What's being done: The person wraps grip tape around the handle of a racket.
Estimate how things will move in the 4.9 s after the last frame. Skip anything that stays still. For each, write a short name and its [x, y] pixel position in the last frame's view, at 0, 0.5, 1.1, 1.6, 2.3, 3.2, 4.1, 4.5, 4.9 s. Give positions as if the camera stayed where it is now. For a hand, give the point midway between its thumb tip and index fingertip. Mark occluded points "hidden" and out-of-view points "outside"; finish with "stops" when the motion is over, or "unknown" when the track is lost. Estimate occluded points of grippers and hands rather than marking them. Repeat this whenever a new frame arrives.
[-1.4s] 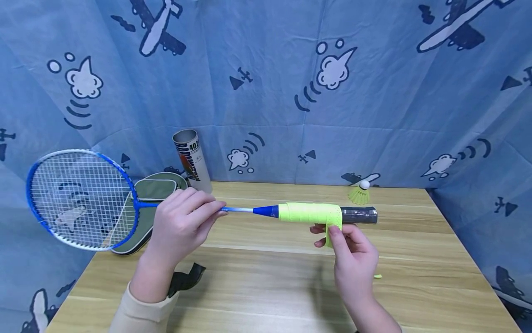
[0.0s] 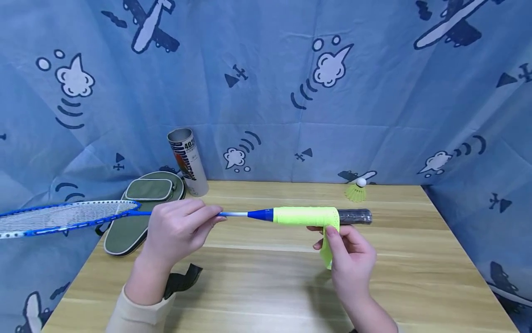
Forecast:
blue and white badminton racket: [219, 214] [219, 215] [218, 218] [216, 213] [215, 211] [214, 211] [214, 209] [212, 206] [211, 203]
left hand: [232, 214] [231, 216] [226, 216] [227, 212] [227, 208] [224, 208] [224, 205] [222, 203] [221, 198]

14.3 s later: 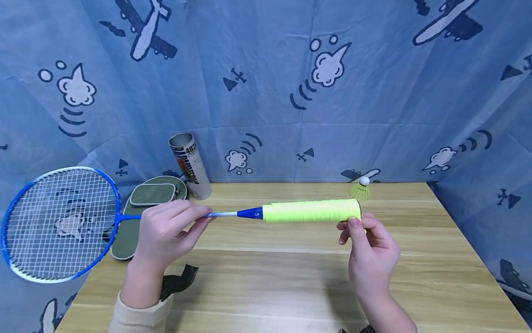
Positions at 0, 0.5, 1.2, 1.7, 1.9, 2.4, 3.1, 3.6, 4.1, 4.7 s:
blue and white badminton racket: [209, 215] [207, 209] [207, 212] [208, 214] [209, 214] [213, 215] [224, 224] [222, 248] [242, 272] [246, 269]
neon yellow grip tape: [313, 211] [311, 210] [309, 208] [310, 211] [311, 211] [313, 211] [321, 221] [334, 246] [356, 281] [342, 266]
left hand: [221, 214] [220, 208] [221, 210] [223, 212] [223, 214] [224, 218] [236, 226] [222, 248] [244, 269] [245, 267]
right hand: [357, 222] [357, 223] [355, 225] [356, 222] [357, 222] [359, 223] [367, 212] [379, 243] [376, 280] [365, 266]

